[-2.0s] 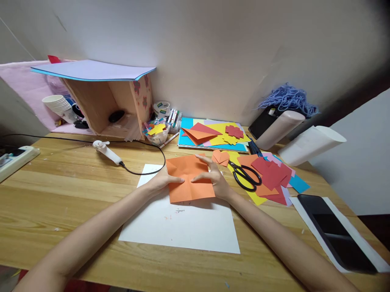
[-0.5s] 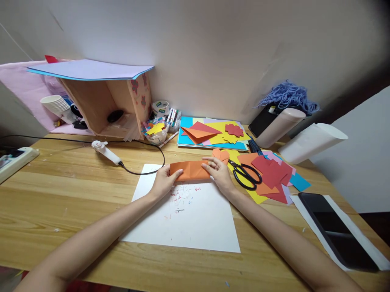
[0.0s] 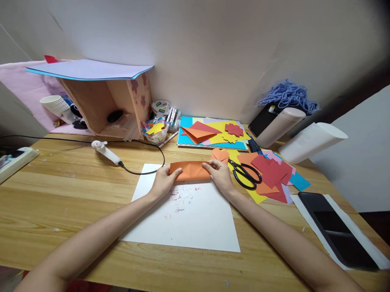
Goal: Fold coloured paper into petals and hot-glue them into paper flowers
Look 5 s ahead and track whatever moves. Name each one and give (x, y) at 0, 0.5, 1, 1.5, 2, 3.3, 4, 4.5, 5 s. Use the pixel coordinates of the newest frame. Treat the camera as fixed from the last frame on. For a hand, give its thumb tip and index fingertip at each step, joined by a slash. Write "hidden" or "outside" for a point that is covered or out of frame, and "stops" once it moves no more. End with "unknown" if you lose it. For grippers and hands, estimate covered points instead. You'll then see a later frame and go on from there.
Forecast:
orange paper square: (190, 171) (190, 171) (189, 174) (187, 184) (187, 185) (189, 178) stops
left hand: (183, 169)/(181, 171) (182, 168)/(181, 170) (184, 172)/(182, 172) (187, 176)/(183, 183) (186, 175)/(184, 182) (185, 171)/(182, 179) (184, 169)/(181, 177) (184, 170)/(180, 178) (184, 171)/(178, 179)
right hand: (203, 165)/(206, 168) (204, 164)/(206, 168) (202, 166)/(203, 169) (196, 172)/(199, 175) (196, 174)/(200, 175) (200, 166)/(197, 170) (193, 172)/(190, 171) (195, 168)/(192, 177) (200, 164)/(195, 169)

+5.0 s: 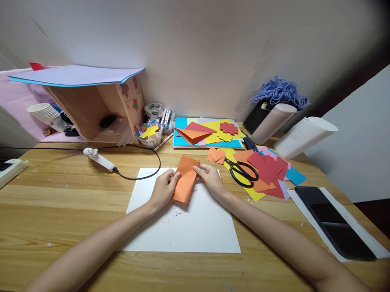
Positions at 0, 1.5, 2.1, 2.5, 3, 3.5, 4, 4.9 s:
orange paper square: (186, 179) (185, 177) (186, 173) (186, 171) (186, 168) (186, 168) (186, 168) (196, 160)
left hand: (180, 174)/(175, 182) (183, 176)/(184, 181) (183, 176)/(185, 182) (182, 175)/(183, 182) (181, 174)/(180, 182) (180, 173)/(179, 182) (180, 174)/(179, 182) (182, 175)/(182, 181)
right hand: (196, 166)/(191, 171) (190, 174)/(188, 182) (190, 174)/(190, 184) (189, 176)/(188, 186) (187, 178)/(186, 189) (187, 185)/(185, 189) (187, 189)/(185, 190) (190, 174)/(189, 179)

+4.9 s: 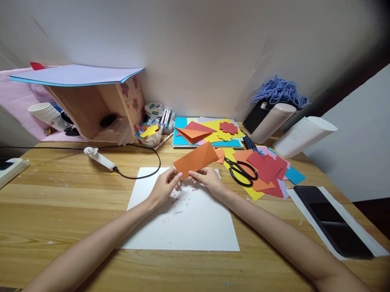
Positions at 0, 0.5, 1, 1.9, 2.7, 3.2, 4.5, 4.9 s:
orange paper square: (196, 160) (197, 165) (188, 160) (187, 157) (197, 164) (188, 157) (186, 167) (188, 167)
left hand: (181, 174)/(182, 180) (184, 179)/(182, 187) (180, 173)/(177, 184) (180, 173)/(179, 181) (184, 177)/(180, 187) (179, 171)/(177, 182) (187, 187)/(190, 173) (183, 186)/(191, 181)
right hand: (190, 173)/(189, 178) (187, 180)/(187, 183) (197, 167)/(198, 170) (195, 169)/(193, 169) (187, 179)/(188, 180) (203, 160)/(205, 162) (199, 171)/(200, 163) (202, 172)/(196, 171)

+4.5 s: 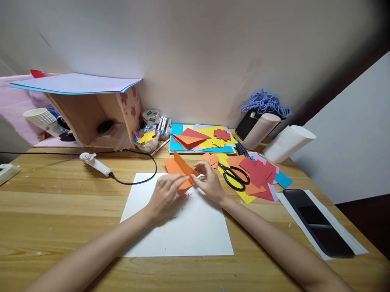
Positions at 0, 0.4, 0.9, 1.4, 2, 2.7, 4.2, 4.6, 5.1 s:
left hand: (183, 192)/(185, 178) (179, 191)/(186, 186) (179, 189)/(181, 190) (177, 184)/(173, 187) (177, 183)/(172, 187) (176, 186)/(170, 182) (182, 199)/(179, 190) (178, 198)/(175, 200) (180, 190)/(177, 189)
right hand: (194, 176)/(195, 168) (197, 177)/(192, 177) (195, 186)/(197, 187) (195, 179)/(202, 184) (194, 178)/(200, 181) (194, 178)/(202, 180) (193, 192)/(185, 193) (200, 187)/(196, 189) (208, 181)/(202, 181)

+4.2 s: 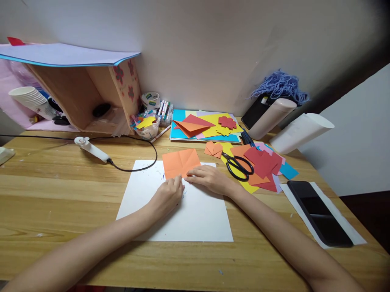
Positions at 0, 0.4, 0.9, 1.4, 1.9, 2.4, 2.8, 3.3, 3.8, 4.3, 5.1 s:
orange paper square: (182, 164) (182, 164) (183, 163) (187, 177) (191, 179) (190, 180) (187, 183) stops
left hand: (182, 187)/(180, 178) (179, 186)/(175, 188) (180, 178)/(177, 177) (172, 177)/(178, 173) (178, 178)/(187, 172) (179, 178)/(185, 172) (178, 178)/(185, 171) (178, 179)/(186, 169) (178, 179)/(185, 169) (178, 178)/(186, 169) (184, 182)/(187, 171)
right hand: (195, 180)/(186, 181) (202, 176)/(198, 178) (210, 170)/(204, 170) (205, 166)/(204, 169) (200, 163)/(202, 168) (199, 169)/(196, 165) (198, 177)/(189, 176) (196, 178)/(190, 178) (196, 178)/(190, 179) (195, 178)/(190, 179) (197, 181)/(189, 176)

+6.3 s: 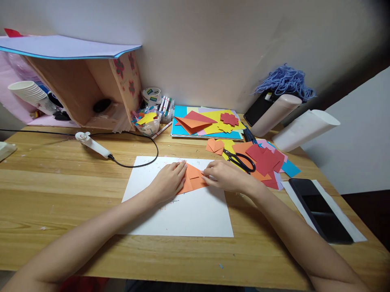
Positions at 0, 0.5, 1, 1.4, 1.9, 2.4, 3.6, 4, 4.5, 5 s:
left hand: (184, 177)/(188, 166) (184, 181)/(191, 172) (179, 168)/(172, 159) (179, 170)/(173, 164) (179, 174)/(185, 171) (179, 178)/(184, 177) (180, 179)/(187, 177) (180, 179)/(188, 177) (180, 188)/(181, 183) (177, 187)/(179, 189)
right hand: (205, 176)/(213, 182) (205, 168)/(209, 173) (195, 177)/(191, 178) (195, 177)/(192, 178) (195, 176)/(191, 176) (195, 176)/(192, 177) (194, 177)/(189, 175) (195, 177)/(188, 176) (194, 177)/(190, 177) (188, 179)/(190, 177)

